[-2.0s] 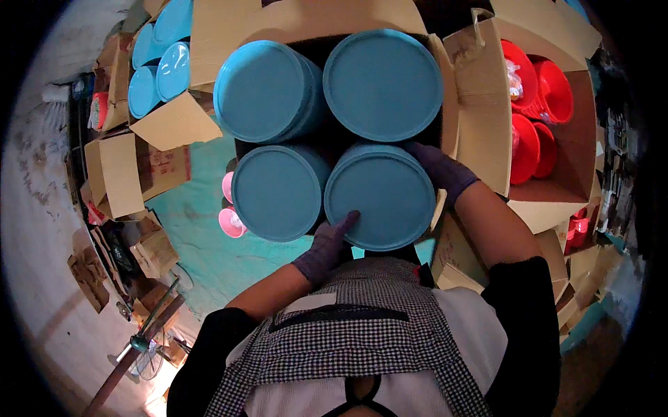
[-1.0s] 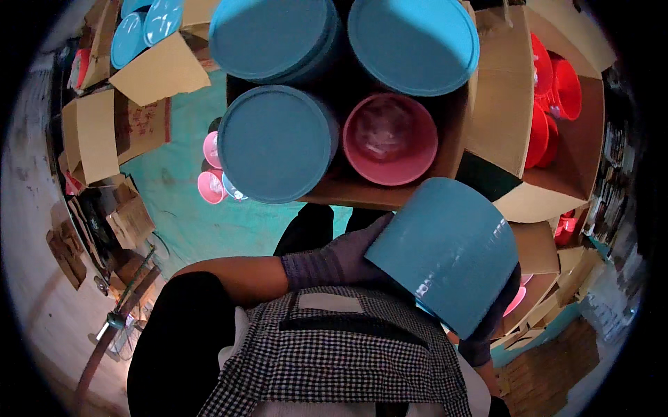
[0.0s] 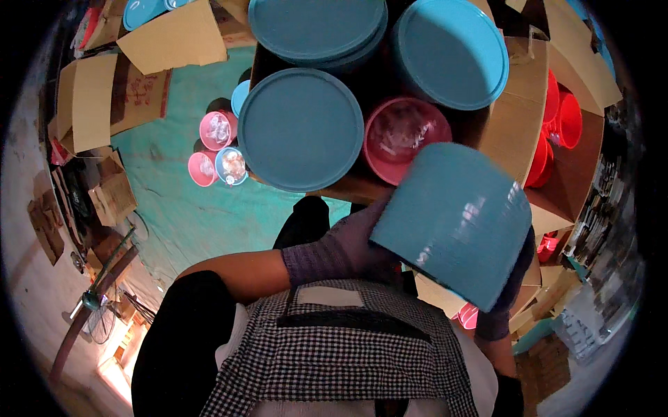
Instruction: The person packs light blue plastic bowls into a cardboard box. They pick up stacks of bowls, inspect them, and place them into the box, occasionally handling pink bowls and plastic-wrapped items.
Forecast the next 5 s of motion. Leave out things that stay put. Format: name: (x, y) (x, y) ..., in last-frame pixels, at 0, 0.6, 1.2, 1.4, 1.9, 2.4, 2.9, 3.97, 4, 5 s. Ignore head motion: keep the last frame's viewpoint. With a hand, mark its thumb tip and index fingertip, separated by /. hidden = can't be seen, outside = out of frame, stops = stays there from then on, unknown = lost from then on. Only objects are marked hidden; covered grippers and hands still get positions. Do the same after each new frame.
stack of light blue plastic lids: (453, 224) (418, 161) (413, 154) (419, 151) (260, 347) stops
cardboard box of blue lid stacks: (373, 92) (373, 92) (373, 92) (373, 92) (379, 87) (378, 96) (349, 184) (301, 290) (297, 292) (247, 331)
left hand: (402, 254)/(395, 186) (380, 173)/(362, 163) (374, 159)/(363, 166) (381, 184)/(378, 182) (273, 124)/(277, 117) (270, 147)/(270, 139) (264, 208)/(263, 201) (237, 269)/(238, 263) (235, 275)/(236, 268) (204, 307)/(206, 302)
right hand: (508, 252)/(523, 227) (473, 131)/(451, 124) (462, 138)/(462, 136) (484, 138)/(480, 133) (442, 186)/(448, 176) (432, 191)/(443, 186) (394, 248)/(405, 238) (326, 318)/(338, 316) (323, 319)/(335, 316) (267, 343)/(277, 343)

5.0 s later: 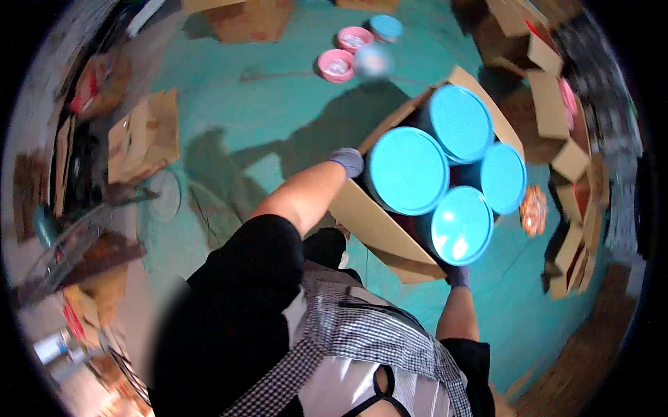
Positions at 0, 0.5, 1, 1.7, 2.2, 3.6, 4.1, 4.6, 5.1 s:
cardboard box of blue lid stacks: (438, 182) (436, 188) (436, 177) (439, 180) (463, 171) (444, 179) stops
left hand: (357, 159)/(353, 162) (341, 157)/(336, 156) (338, 141)/(334, 140) (336, 134)/(332, 134) (367, 127)/(364, 125) (476, 149)/(482, 131) (465, 138)/(450, 118) (474, 113)/(461, 95) (553, 196)/(546, 192)
right hand: (441, 258)/(451, 259) (429, 275)/(436, 278) (426, 269)/(434, 268) (424, 283)/(432, 281) (450, 266)/(454, 268) (431, 277)/(435, 262) (445, 387)/(440, 386) (535, 304)/(533, 300) (552, 269)/(545, 274)

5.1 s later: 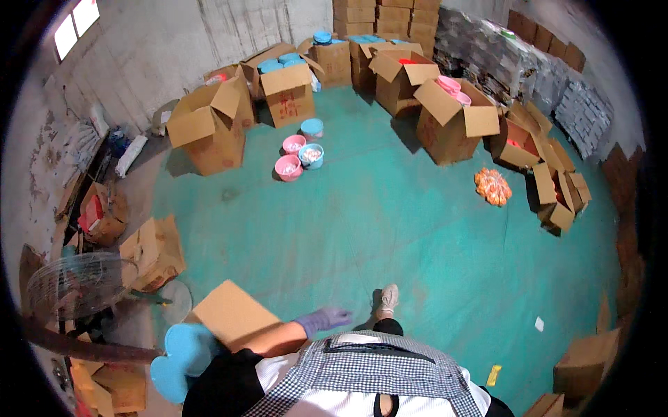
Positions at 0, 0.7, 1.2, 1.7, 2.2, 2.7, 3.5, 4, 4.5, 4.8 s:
left hand: (349, 322)/(349, 316) (301, 224)/(301, 232) (305, 117)/(305, 119) (326, 131)/(325, 139) (304, 79)/(294, 78) (285, 69)/(275, 70) (281, 65)/(270, 65) (280, 65)/(269, 66) (275, 68)/(265, 68) (289, 62)/(278, 64)
right hand: (445, 351)/(445, 354) (391, 132)/(393, 132) (441, 166)/(446, 171) (377, 83)/(380, 86) (348, 71)/(350, 75) (305, 52)/(301, 51) (278, 65)/(271, 65) (279, 63)/(271, 63) stops

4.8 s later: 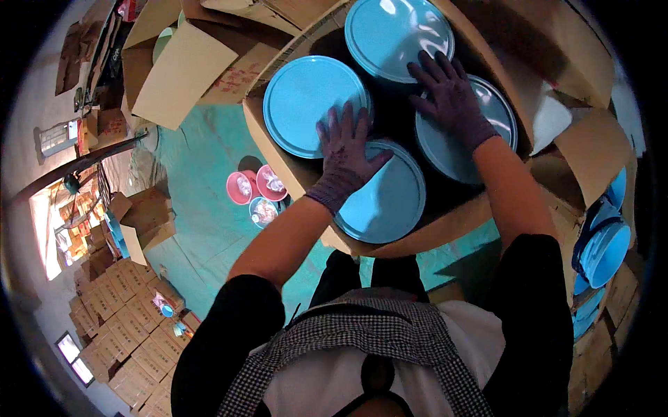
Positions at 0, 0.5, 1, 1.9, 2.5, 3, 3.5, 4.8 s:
stack of light blue plastic lids: (376, 192) (376, 192) (374, 187) (317, 259) (251, 296) (229, 300) (230, 308) (222, 335)
left hand: (385, 150)/(361, 107) (375, 154)/(356, 116) (352, 177)/(325, 158) (268, 212)/(290, 207) (238, 231)/(252, 229) (219, 239)/(238, 234) (214, 247)/(235, 240) (196, 273)/(221, 254)
right hand: (417, 97)/(414, 64) (414, 165)/(423, 132) (409, 182)/(415, 170) (358, 298)/(361, 248) (250, 372)/(223, 325) (224, 369)/(183, 335) (225, 372)/(187, 338) (232, 383)/(181, 366)

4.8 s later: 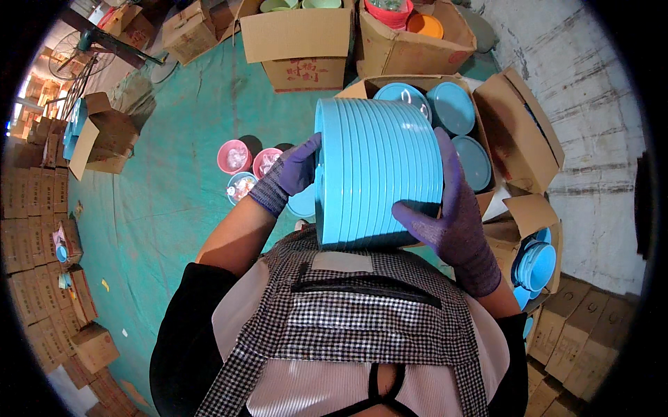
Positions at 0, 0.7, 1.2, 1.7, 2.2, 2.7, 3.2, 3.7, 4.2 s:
stack of light blue plastic lids: (378, 173) (374, 174) (373, 173) (369, 172) (363, 173) (355, 184) (385, 187) (382, 187) (412, 172)
left hand: (317, 135)/(338, 140) (313, 138)/(335, 142) (313, 136)/(332, 137) (309, 133)/(329, 135) (303, 136)/(320, 137) (310, 156)/(310, 156) (340, 149)/(335, 149) (336, 154)/(325, 156) (371, 144)/(361, 139)
right hand: (398, 212)/(439, 131) (387, 211)/(438, 126) (389, 212)/(441, 124) (386, 207)/(440, 119) (382, 208)/(437, 120) (406, 171)/(409, 161) (429, 196)/(434, 186) (427, 189)/(424, 181) (456, 175)/(447, 163)

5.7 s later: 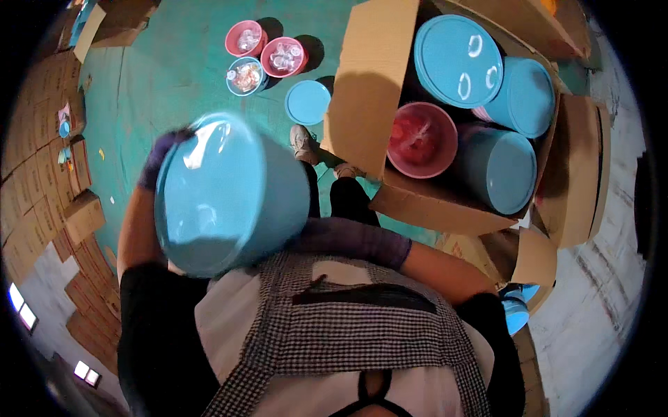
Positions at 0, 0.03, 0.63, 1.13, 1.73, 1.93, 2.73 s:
stack of light blue plastic lids: (230, 196) (225, 210) (229, 254) (220, 274) (221, 272) (225, 277) (223, 286)
plastic bag of red fruit-print pieces: (414, 140) (414, 140) (424, 141) (451, 136) (427, 130) (377, 129) (523, 134)
left hand: (199, 122)/(215, 120) (190, 146)/(206, 144) (192, 220)/(198, 219) (178, 247)/(190, 243) (166, 252)/(181, 247) (169, 262)/(181, 257) (173, 267)/(184, 261)
right hand: (311, 244)/(295, 226) (304, 255)/(287, 235) (423, 137)/(428, 122) (471, 141)/(470, 126) (474, 137)/(440, 108) (440, 97)/(392, 74) (541, 128)/(517, 97)

